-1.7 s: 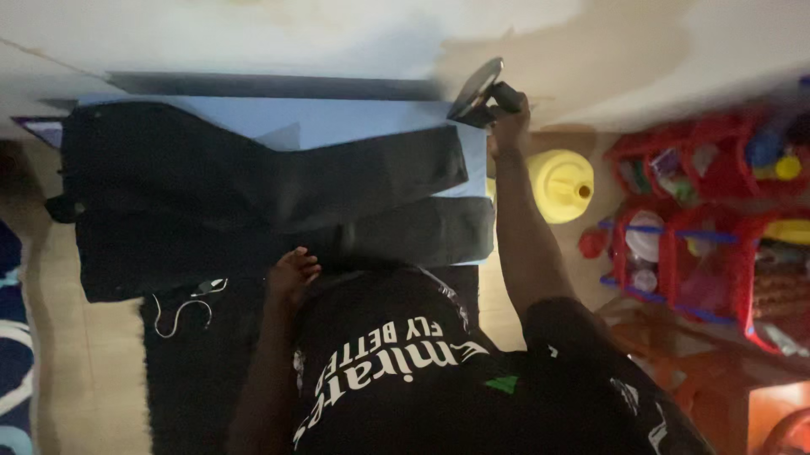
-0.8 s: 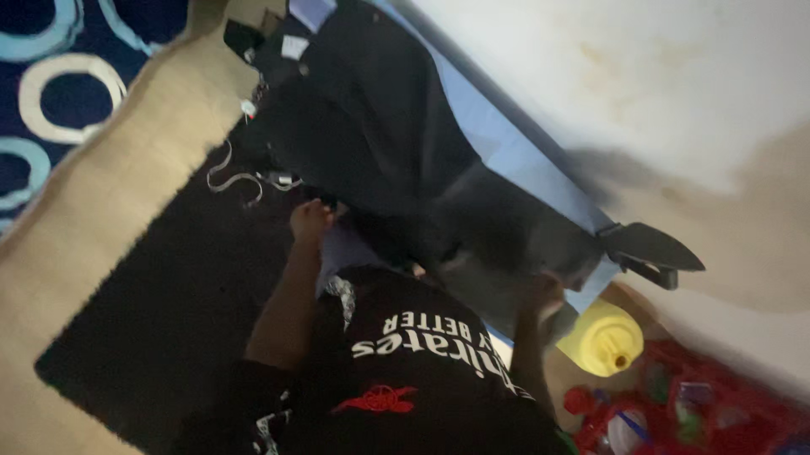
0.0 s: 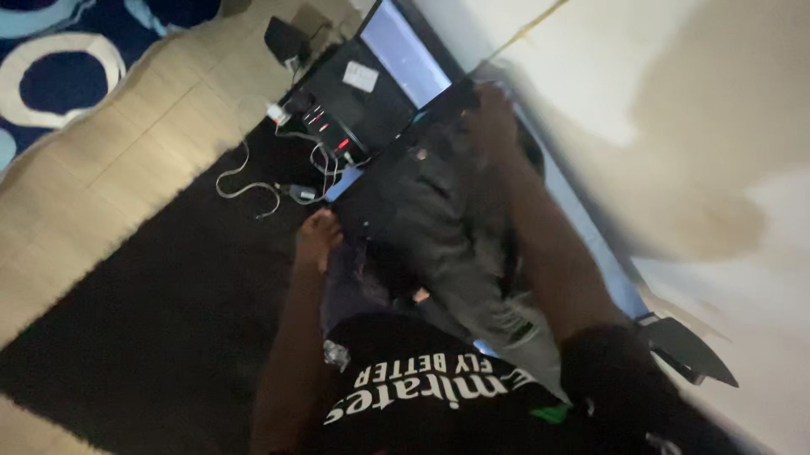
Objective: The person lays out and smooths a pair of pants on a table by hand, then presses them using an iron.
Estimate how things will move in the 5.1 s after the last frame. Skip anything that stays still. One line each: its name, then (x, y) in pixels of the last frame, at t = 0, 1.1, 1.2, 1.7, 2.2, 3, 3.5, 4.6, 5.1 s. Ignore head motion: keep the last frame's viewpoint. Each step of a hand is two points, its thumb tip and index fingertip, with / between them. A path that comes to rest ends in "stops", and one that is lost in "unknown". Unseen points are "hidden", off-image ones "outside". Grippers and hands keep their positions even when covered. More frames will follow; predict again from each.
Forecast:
black pants: (456, 221) (462, 209) (472, 203) (550, 276) outside (584, 387) (586, 398) (564, 389) outside
left hand: (328, 211)/(327, 207) (366, 177)/(358, 175) (379, 176)/(371, 173) (387, 236)/(381, 226) (405, 339)/(426, 315) (488, 300)/(484, 276) (500, 304)/(496, 288) (513, 315)/(507, 295) outside/(753, 453)
right hand: (464, 116)/(477, 87) (515, 170)/(516, 146) (529, 170)/(525, 147) (668, 358)/(664, 352) outside (602, 447)/outside (597, 444)/(611, 451) (567, 440)/(580, 444) outside

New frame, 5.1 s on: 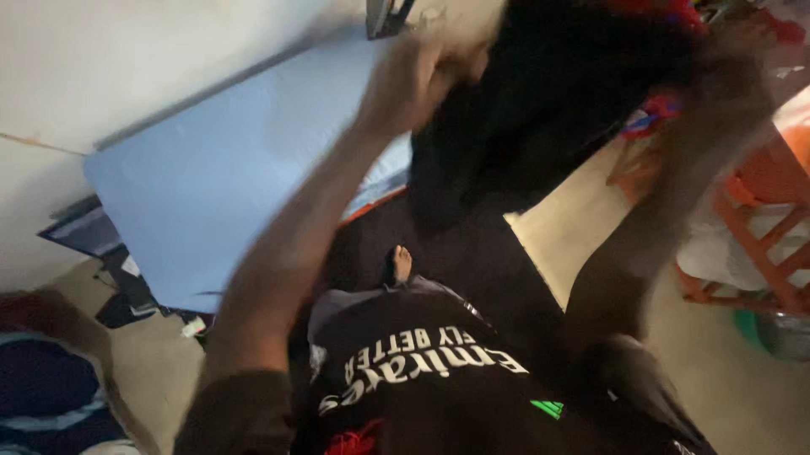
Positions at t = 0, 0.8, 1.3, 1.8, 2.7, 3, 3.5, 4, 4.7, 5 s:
black pants: (538, 101) (331, 165) (363, 94) (361, 172) (357, 189) (358, 203) (342, 213) (347, 226) (357, 238) (350, 244)
left hand: (469, 66)/(471, 61) (177, 162)/(177, 165) (117, 63)/(130, 37) (223, 223)/(232, 237) (270, 298)/(244, 304) (258, 295)/(243, 303) (213, 243)/(214, 257) (207, 276)/(190, 281) (227, 326)/(208, 331) (242, 314)/(227, 322)
right hand: (623, 100)/(625, 87) (342, 220)/(330, 205) (430, 201)/(420, 186) (334, 303)/(317, 284) (392, 225)/(397, 227) (406, 217)/(408, 232) (396, 254)/(403, 229) (405, 271)/(409, 251) (458, 232)/(465, 226) (522, 179)/(531, 191)

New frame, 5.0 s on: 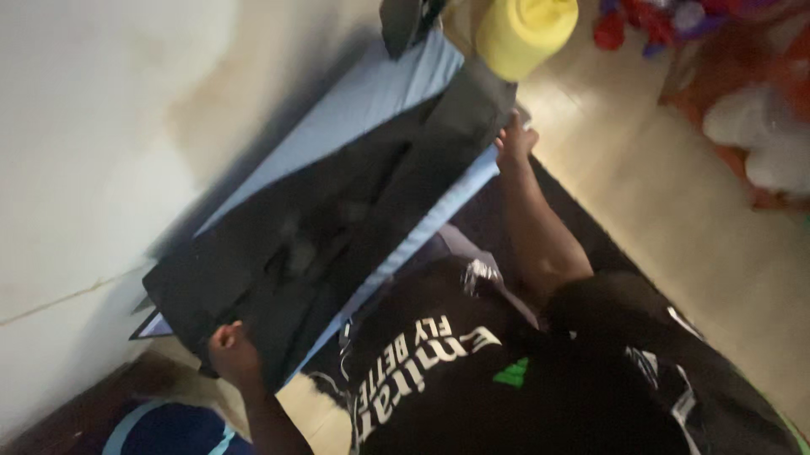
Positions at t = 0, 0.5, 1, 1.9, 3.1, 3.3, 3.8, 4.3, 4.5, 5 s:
black pants: (329, 221) (342, 212) (348, 193) (369, 176) (351, 198) (350, 224) (350, 224) (376, 217) (382, 222) (376, 237)
left hand: (236, 320)/(224, 327) (355, 285)/(340, 284) (331, 305)/(323, 313) (308, 305)/(304, 313) (352, 297)/(336, 300) (358, 297)/(335, 303) (350, 303)/(330, 311) (335, 292)/(308, 305) (339, 286)/(306, 300) (320, 287)/(303, 288)
right hand: (510, 107)/(522, 117) (506, 42)/(506, 32) (462, 101)/(461, 79) (593, 73)/(594, 68) (496, 87)/(507, 58) (426, 195)/(413, 170) (431, 192)/(420, 163) (409, 208)/(406, 195) (390, 210)/(397, 205) (362, 176)/(364, 175)

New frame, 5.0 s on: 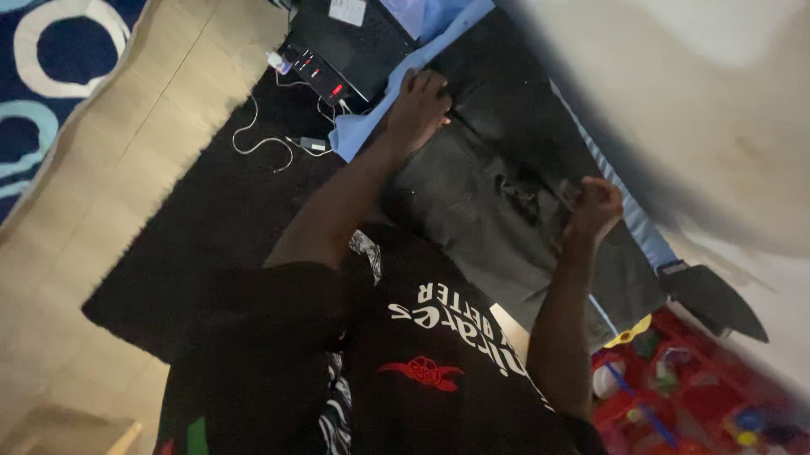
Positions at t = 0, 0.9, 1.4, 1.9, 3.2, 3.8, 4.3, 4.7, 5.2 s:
black pants: (506, 190) (502, 169) (511, 185) (511, 185) (511, 185) (505, 204) (504, 205) (500, 185) (500, 185)
left hand: (446, 124)/(445, 103) (457, 110)/(458, 97) (493, 142)/(512, 112) (495, 137)/(493, 115) (446, 224)/(483, 197) (428, 205)/(435, 144) (416, 165)/(403, 110) (418, 169)/(412, 105) (412, 193)/(415, 138)
right hand: (591, 181)/(587, 182) (553, 167)/(559, 160) (478, 198)/(505, 192) (518, 253)/(551, 257) (564, 306)/(579, 320) (594, 296)/(603, 305) (604, 319)/(600, 322) (551, 272)/(576, 277) (541, 280)/(567, 278)

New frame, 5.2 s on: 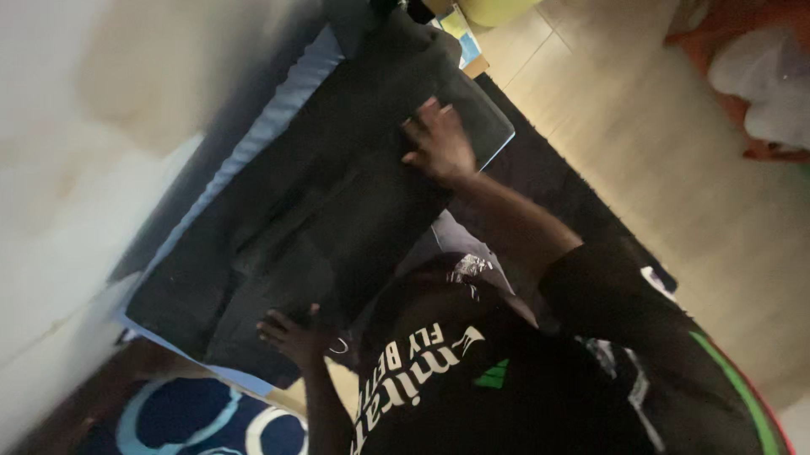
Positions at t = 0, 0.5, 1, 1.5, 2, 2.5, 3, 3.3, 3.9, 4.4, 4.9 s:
black pants: (323, 202) (323, 202) (323, 202) (317, 174) (330, 158) (349, 154) (323, 185) (320, 179) (319, 197) (329, 198) (323, 187)
black clothes iron: (357, 19) (357, 19) (357, 19) (357, 19) (357, 19) (357, 19) (357, 19) (357, 19) (357, 19) outside (536, 37)
left hand: (319, 304)/(268, 305) (297, 302)/(252, 316) (277, 303)/(254, 314) (187, 263)/(173, 271) (216, 192)/(179, 181) (192, 202)/(172, 199) (152, 241)/(135, 243) (199, 218)/(166, 216) (261, 254)/(248, 261) (277, 261)/(247, 264) (280, 259)/(256, 263)
right hand: (410, 160)/(409, 124) (416, 130)/(421, 86) (339, 175)/(319, 148) (286, 123)/(281, 85) (293, 86)/(292, 78) (371, 58)/(358, 44) (383, 10)/(376, 2) (355, 62)/(349, 34) (437, 0)/outside outside outside

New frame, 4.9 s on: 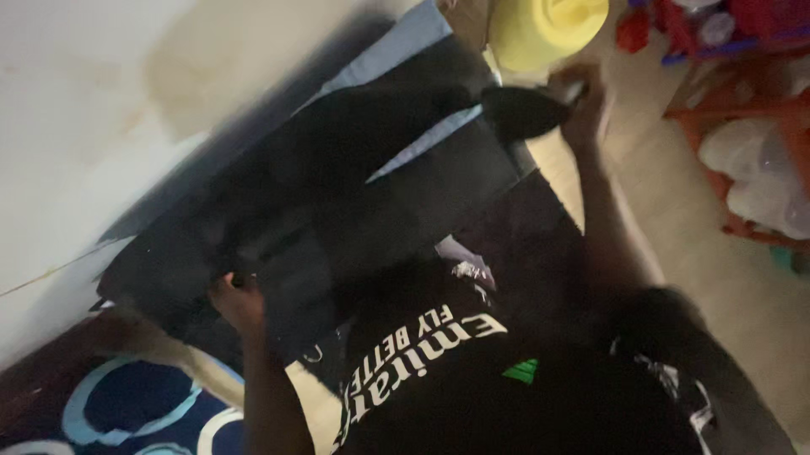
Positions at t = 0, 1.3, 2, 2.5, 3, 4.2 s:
black pants: (310, 209) (318, 183) (302, 179) (294, 214) (282, 223) (295, 228)
black clothes iron: (525, 111) (519, 129) stops
left hand: (254, 276)/(230, 277) (262, 239)/(283, 223) (233, 240)/(269, 223) (230, 259)/(245, 258) (217, 301)/(207, 310) (242, 282)/(221, 276)
right hand: (560, 72)/(561, 69) (498, 27)/(497, 40) outside outside (355, 209)/(350, 194) (320, 241)/(327, 224)

